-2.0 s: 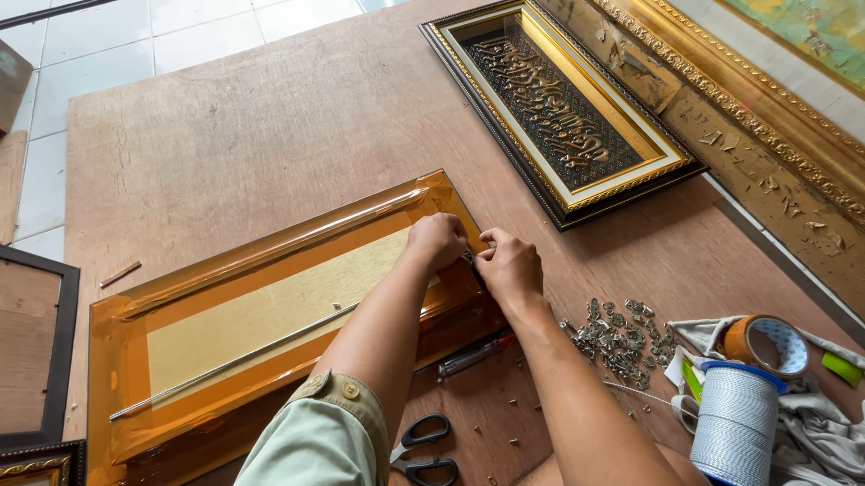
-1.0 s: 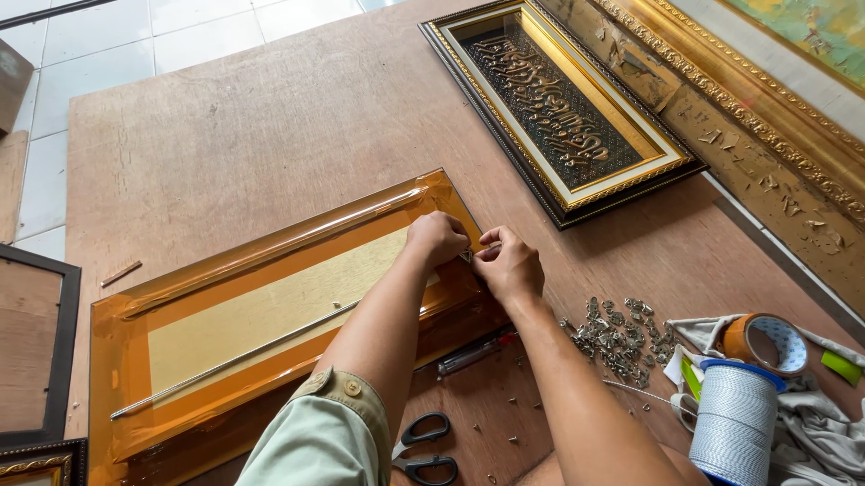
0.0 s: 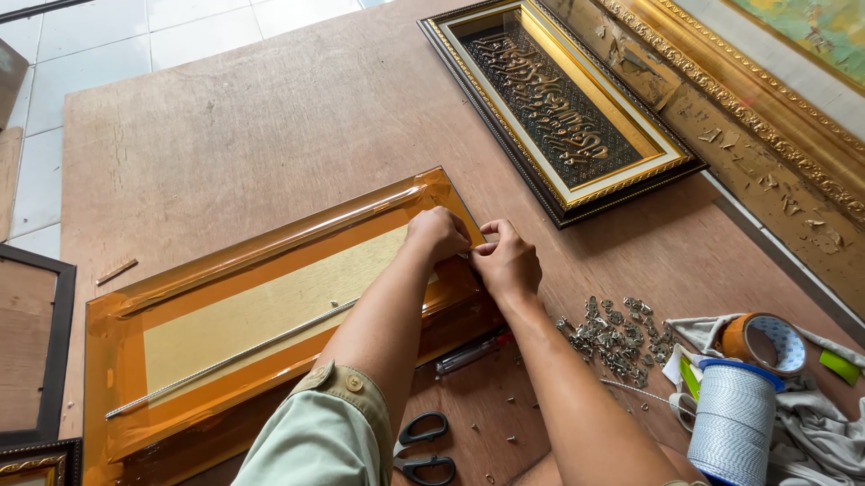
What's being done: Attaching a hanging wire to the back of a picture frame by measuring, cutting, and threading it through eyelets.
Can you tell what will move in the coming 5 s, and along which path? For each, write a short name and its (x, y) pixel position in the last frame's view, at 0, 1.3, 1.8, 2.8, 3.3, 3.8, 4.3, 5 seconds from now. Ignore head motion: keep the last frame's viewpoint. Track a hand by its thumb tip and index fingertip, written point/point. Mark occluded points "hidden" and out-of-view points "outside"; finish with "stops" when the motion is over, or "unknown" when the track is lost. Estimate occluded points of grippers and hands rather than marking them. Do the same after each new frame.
left hand: (462, 250)/(468, 243) (458, 241)/(466, 241) (464, 240)/(466, 240) (460, 226)/(461, 227) (459, 226)/(460, 227) (464, 236)/(460, 232) (472, 244)/(465, 234) (472, 250)/(464, 234)
right hand: (481, 255)/(485, 237) (481, 254)/(486, 235) (480, 251)/(480, 239) (482, 240)/(475, 236) (475, 235)/(475, 245) (475, 246)/(473, 245) (484, 226)/(484, 238) (485, 221)/(484, 218)

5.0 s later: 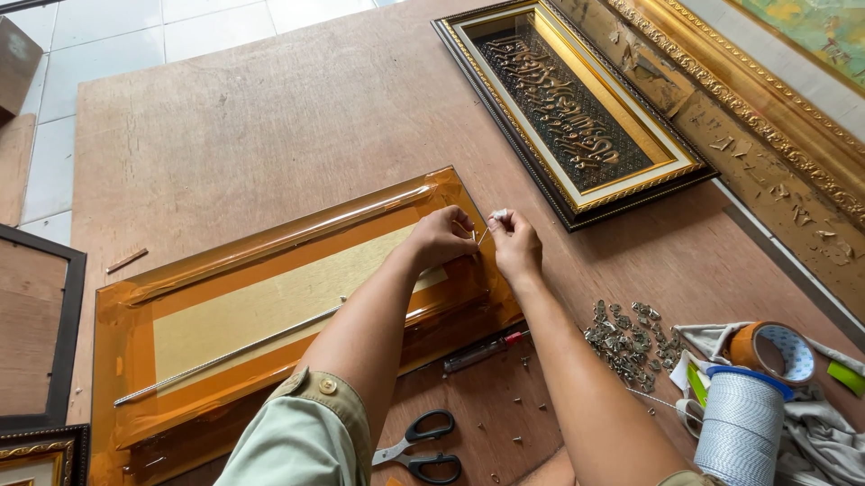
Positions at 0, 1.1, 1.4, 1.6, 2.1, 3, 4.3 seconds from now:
white hanging cord: (305, 321) (300, 329) (307, 318) (307, 318) (312, 317) (316, 336) (321, 344)
picture frame with brown-taped back: (299, 317) (299, 317) (303, 312) (301, 310) (317, 328) stops
left hand: (479, 252)/(471, 236) (473, 219)/(466, 206) (484, 217)/(475, 199) (482, 222)/(485, 202) (481, 230)/(483, 213) (400, 295)/(400, 278) (424, 304)/(423, 303)
right hand: (493, 224)/(492, 221) (491, 248)/(490, 263) (493, 233)/(489, 243) (494, 230)/(487, 242) (494, 237)/(490, 235) (493, 241)/(474, 233) (455, 258)/(451, 281)

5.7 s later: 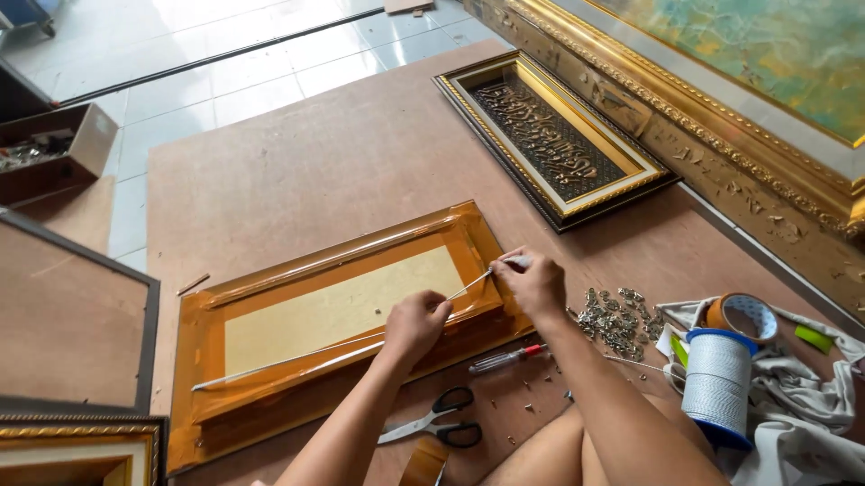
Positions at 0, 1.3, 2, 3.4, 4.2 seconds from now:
left hand: (452, 306)/(446, 304) (477, 272)/(471, 281) (479, 274)/(473, 279) (491, 281)/(485, 285) (430, 388)/(425, 349)
right hand: (496, 269)/(499, 263) (484, 276)/(485, 270) (488, 280)/(487, 273) (530, 235)/(522, 235) (452, 376)/(454, 363)

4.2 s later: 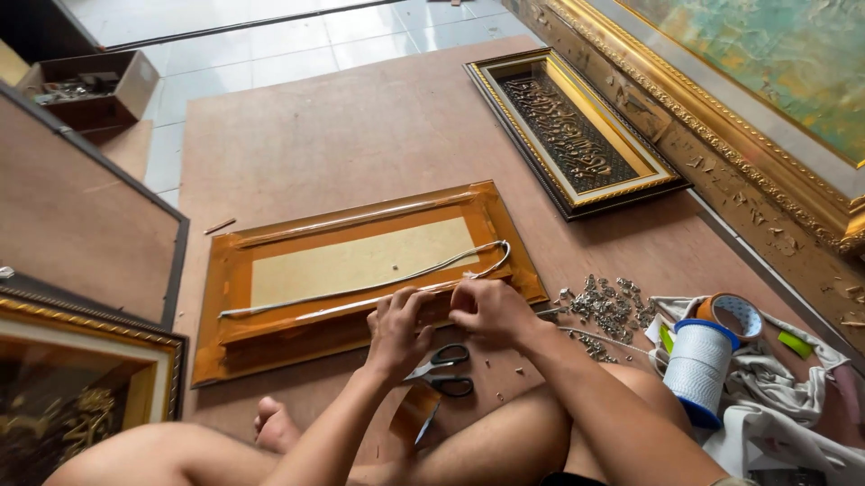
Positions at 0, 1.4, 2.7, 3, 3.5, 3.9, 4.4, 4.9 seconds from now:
black-handled scissors: (424, 373) (525, 263) (483, 230) (487, 234) (442, 337) (432, 396) (371, 372) (371, 372)
thin roll of brown tape: (415, 413) (415, 413) (415, 413) (415, 413) (415, 413) (439, 372) (421, 297) (434, 292)
left hand: (432, 331)/(432, 295) (484, 265)/(477, 261) (474, 238)/(477, 247) (468, 240)/(471, 249) (390, 366)/(388, 359) (444, 379)/(424, 375) (406, 290)/(415, 288) (433, 307)/(437, 295)
right hand: (455, 319)/(458, 309) (512, 259)/(519, 292) (489, 237)/(487, 282) (483, 241)/(481, 284) (466, 367)/(488, 339) (463, 388)/(464, 372) (447, 349)/(440, 344) (432, 296)/(437, 284)

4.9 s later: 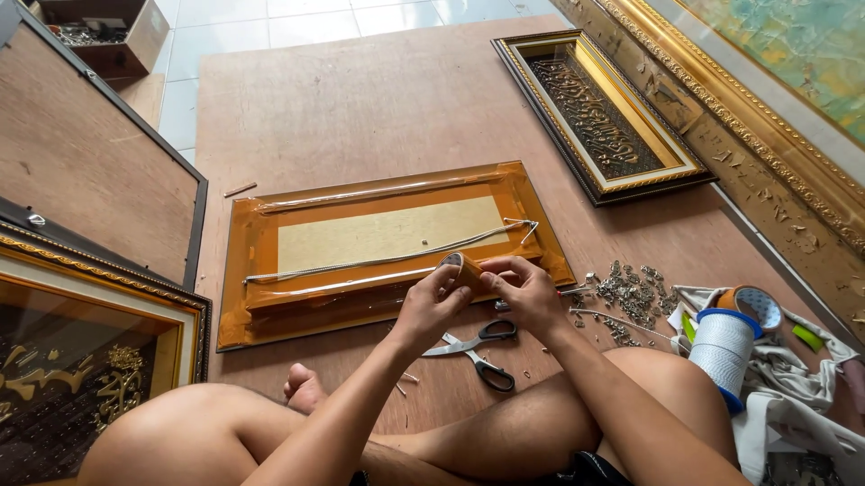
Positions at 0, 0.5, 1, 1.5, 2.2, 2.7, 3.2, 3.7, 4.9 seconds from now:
black-handled scissors: (468, 347) (468, 347) (468, 347) (468, 347) (468, 347) (468, 347) (468, 347) (465, 360) (481, 302)
thin roll of brown tape: (464, 275) (478, 280) (459, 318) (465, 286) (461, 333) (463, 324) (453, 330) (427, 303) (423, 296)
left hand: (471, 291)/(474, 279) (474, 290)/(479, 281) (442, 292)/(456, 292) (475, 311)/(456, 308) (467, 356)/(444, 355) (484, 331)/(457, 294) (475, 326)/(473, 303) (448, 305)/(436, 270) (434, 286)/(436, 254)
right hand: (470, 279)/(473, 267) (498, 262)/(494, 273) (483, 297)/(460, 280) (477, 275)/(475, 273) (464, 322)/(460, 315) (476, 297)/(471, 293) (472, 295)/(466, 294) (510, 363)/(504, 336) (509, 338)/(525, 330)

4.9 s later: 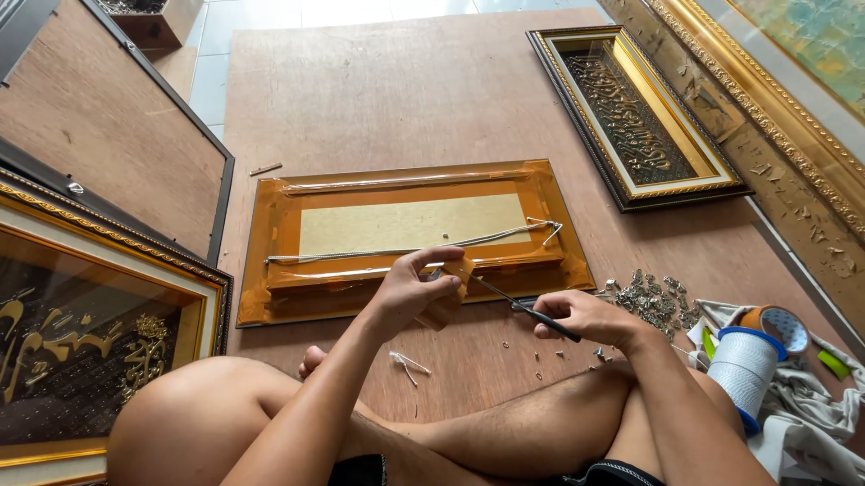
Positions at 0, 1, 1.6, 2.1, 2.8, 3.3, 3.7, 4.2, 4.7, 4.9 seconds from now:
black-handled scissors: (518, 305) (510, 310) (505, 312) (511, 309) (499, 313) (497, 312) (493, 310) (494, 312) (493, 315) (499, 325)
thin roll of brown tape: (446, 290) (447, 299) (442, 295) (435, 284) (442, 293) (438, 294) (438, 294) (437, 294) (434, 297) (431, 305)
right hand: (529, 339)/(545, 332) (524, 339)/(545, 335) (513, 330)/(542, 332) (531, 331)/(532, 330) (512, 335)/(537, 333) (512, 335)/(537, 333) (511, 335)/(536, 333) (512, 336)/(537, 336) (512, 339)/(537, 340) (512, 346)/(529, 344)

